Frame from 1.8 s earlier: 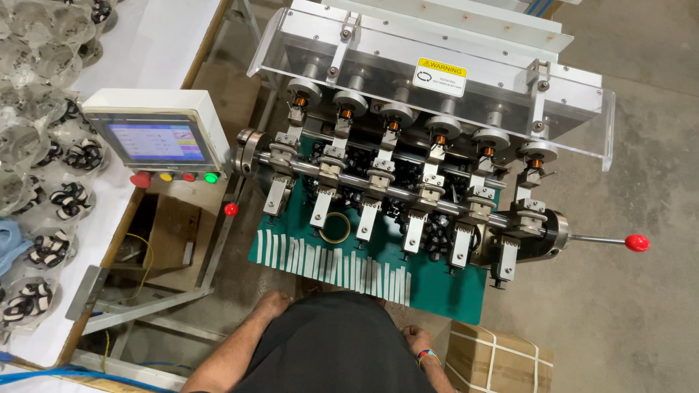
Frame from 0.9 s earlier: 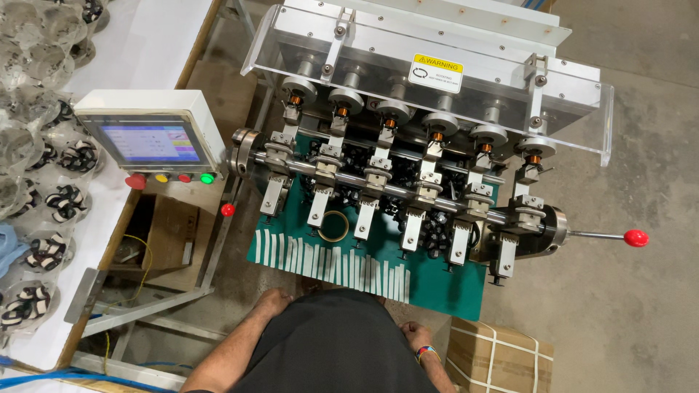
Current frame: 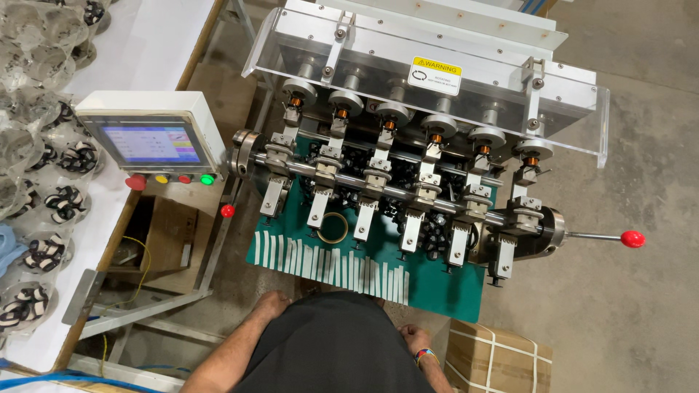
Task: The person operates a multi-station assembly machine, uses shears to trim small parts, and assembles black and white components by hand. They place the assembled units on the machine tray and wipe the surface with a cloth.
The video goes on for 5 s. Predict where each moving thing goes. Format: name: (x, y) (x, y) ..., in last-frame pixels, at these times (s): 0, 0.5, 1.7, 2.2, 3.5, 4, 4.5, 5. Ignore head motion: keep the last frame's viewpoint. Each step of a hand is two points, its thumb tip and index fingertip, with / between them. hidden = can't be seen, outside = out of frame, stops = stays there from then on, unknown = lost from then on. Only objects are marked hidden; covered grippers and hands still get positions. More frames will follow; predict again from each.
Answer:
long lever with red knob: (632, 239) (632, 239) (632, 239) (632, 239) (606, 234) stops
left hand: (293, 299)/(289, 297) (292, 298)/(288, 298) (384, 301)/(390, 293) (350, 268)/(346, 258) (243, 177)/(251, 189) stops
right hand: (398, 321)/(395, 323) (397, 319)/(393, 322) (354, 271)/(343, 278) (395, 284)/(397, 286) (595, 197)/(595, 212) (598, 200)/(598, 215) (598, 201)/(600, 216) (594, 200)/(603, 211)

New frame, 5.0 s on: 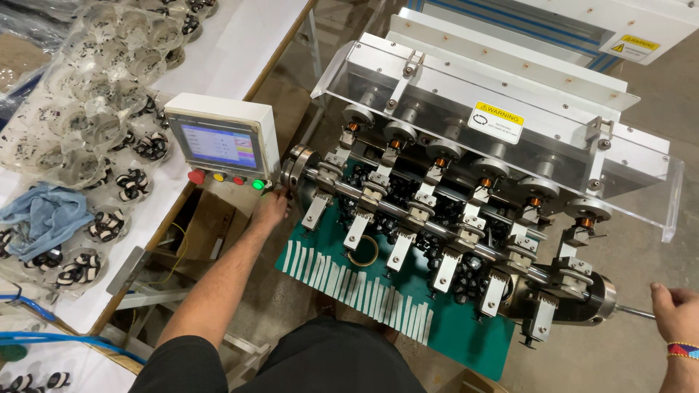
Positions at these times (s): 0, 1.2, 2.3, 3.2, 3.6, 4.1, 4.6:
black-handled shears: hidden hidden hidden (416, 317) (377, 313) (371, 309) (371, 312)
long lever with red knob: hidden (642, 270) (693, 330) stops
short lever with red knob: (271, 209) (277, 221) (270, 220) stops
black bobbin with copper winding: (585, 223) (584, 326) (527, 344) stops
left hand: (286, 187)/(288, 201) (260, 189)/(284, 199) (288, 293)/(280, 289) (311, 312)/(307, 315) (310, 313)/(308, 310) (311, 314)/(308, 312) (310, 314)/(304, 317)
right hand: (650, 275)/(659, 289) (608, 347)/(596, 351) (475, 310)/(482, 304) (411, 325)/(427, 317) (371, 325)/(388, 314) (363, 319)/(383, 307) (365, 320)/(379, 308)

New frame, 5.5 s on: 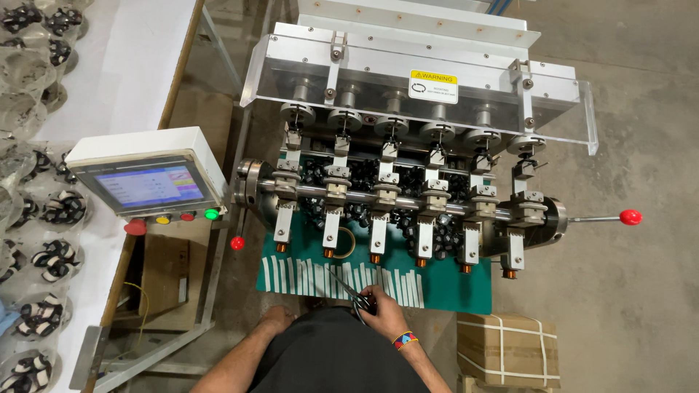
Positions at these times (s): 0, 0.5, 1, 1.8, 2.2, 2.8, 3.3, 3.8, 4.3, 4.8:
black-handled shears: (358, 300) (365, 302) (416, 309) (574, 202) (553, 202) (582, 222) (507, 201) (533, 207) (458, 196) (476, 199)
left hand: (298, 315)/(294, 314) (300, 313)/(295, 313) (323, 313)/(316, 315) (516, 175)/(501, 176) (510, 180)/(498, 184) (490, 184)/(478, 184) (474, 178)/(461, 181) (448, 178)/(438, 181) (430, 173)/(418, 177) (409, 175)/(397, 177)
right hand: (358, 309)/(365, 293) (368, 313)/(371, 298) (420, 318)/(419, 304) (574, 212)/(571, 197) (557, 210)/(553, 194) (591, 236)/(589, 216) (512, 215)/(510, 187) (534, 220)/(534, 195) (467, 209)/(465, 181) (485, 215)/(486, 190)

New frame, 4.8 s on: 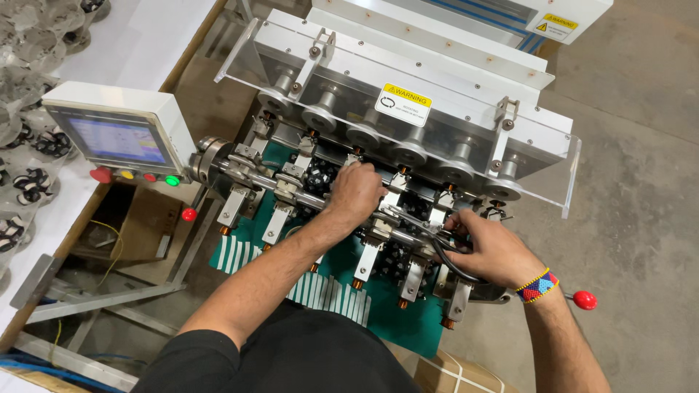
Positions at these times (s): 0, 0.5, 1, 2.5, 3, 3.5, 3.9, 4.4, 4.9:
black-handled shears: (437, 235) (383, 208) (368, 198) (304, 181) (324, 283) hidden hidden hidden hidden
left hand: (386, 193)/(373, 193) (367, 180)/(353, 181) (315, 152)/(304, 152) (297, 143)/(288, 144) (281, 146)/(273, 141) (317, 242)/(320, 238) (420, 345)/(421, 337) (437, 328)/(440, 320) (391, 353)/(397, 346)
right hand: (439, 254)/(451, 228) (383, 225)/(396, 195) (363, 217)/(385, 185) (301, 190)/(318, 169) (325, 296)/(329, 279) (423, 279)/(432, 281) (416, 274)/(426, 258) (422, 355)/(425, 356) (442, 299)/(425, 301)

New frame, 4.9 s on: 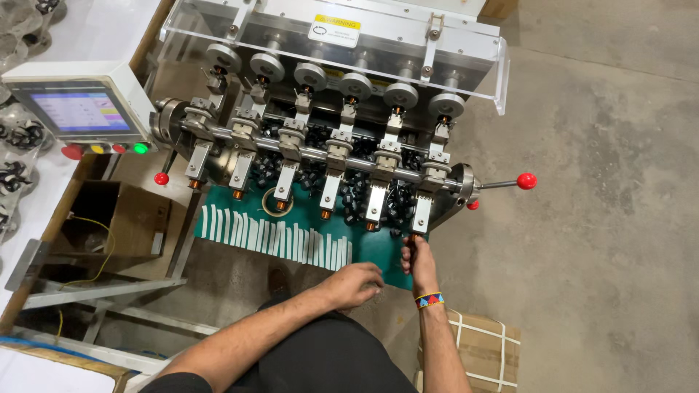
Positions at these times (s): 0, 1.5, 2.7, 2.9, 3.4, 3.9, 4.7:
black bobbin with copper winding: (413, 242) (302, 232) (308, 247) (316, 250) (296, 238) (274, 231) (301, 255)
white tape strip: (349, 253) (349, 253) (331, 275) (331, 273) (319, 258) (299, 254) (312, 260)
left hand: (375, 289)/(381, 283) (318, 248)/(323, 236) (323, 260)/(320, 232) (329, 266)/(331, 241) (314, 252)/(315, 236) (294, 249)/(295, 230) (306, 263)/(319, 258)
right hand: (420, 237)/(405, 243) (324, 266)/(317, 276) (335, 277)/(335, 268) (332, 260)/(334, 249) (329, 284)/(328, 287) (316, 268)/(314, 278) (317, 259)/(319, 258)

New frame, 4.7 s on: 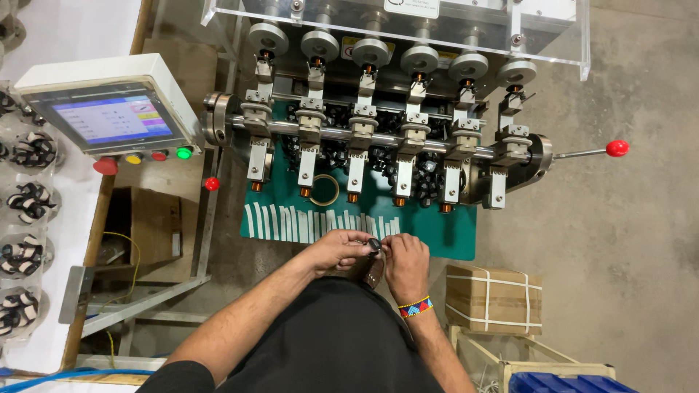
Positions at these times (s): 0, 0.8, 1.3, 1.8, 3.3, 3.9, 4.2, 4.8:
black bobbin with copper winding: (374, 245) (406, 259) hidden hidden (436, 236) stops
black bobbin with copper winding: (446, 207) (446, 207) (453, 193) (433, 207) (382, 224) (375, 243) (380, 246) (398, 237)
white tape strip: (396, 225) (396, 225) (396, 225) (396, 225) (396, 225) (396, 225) (401, 232) (410, 263)
left hand: (366, 249)/(374, 242) (395, 265)/(404, 239) (453, 188)/(445, 175) (406, 243)/(407, 238) (377, 235)/(374, 222) (375, 253)/(366, 238) (380, 252)/(368, 230) (385, 251)/(394, 226)
right hand: (383, 245)/(385, 243) (404, 268)/(405, 256) (421, 234)/(428, 226) (432, 205)/(417, 206) (368, 252)/(363, 264) (396, 222)/(396, 211) (392, 216)/(395, 216) (391, 240)/(392, 226)

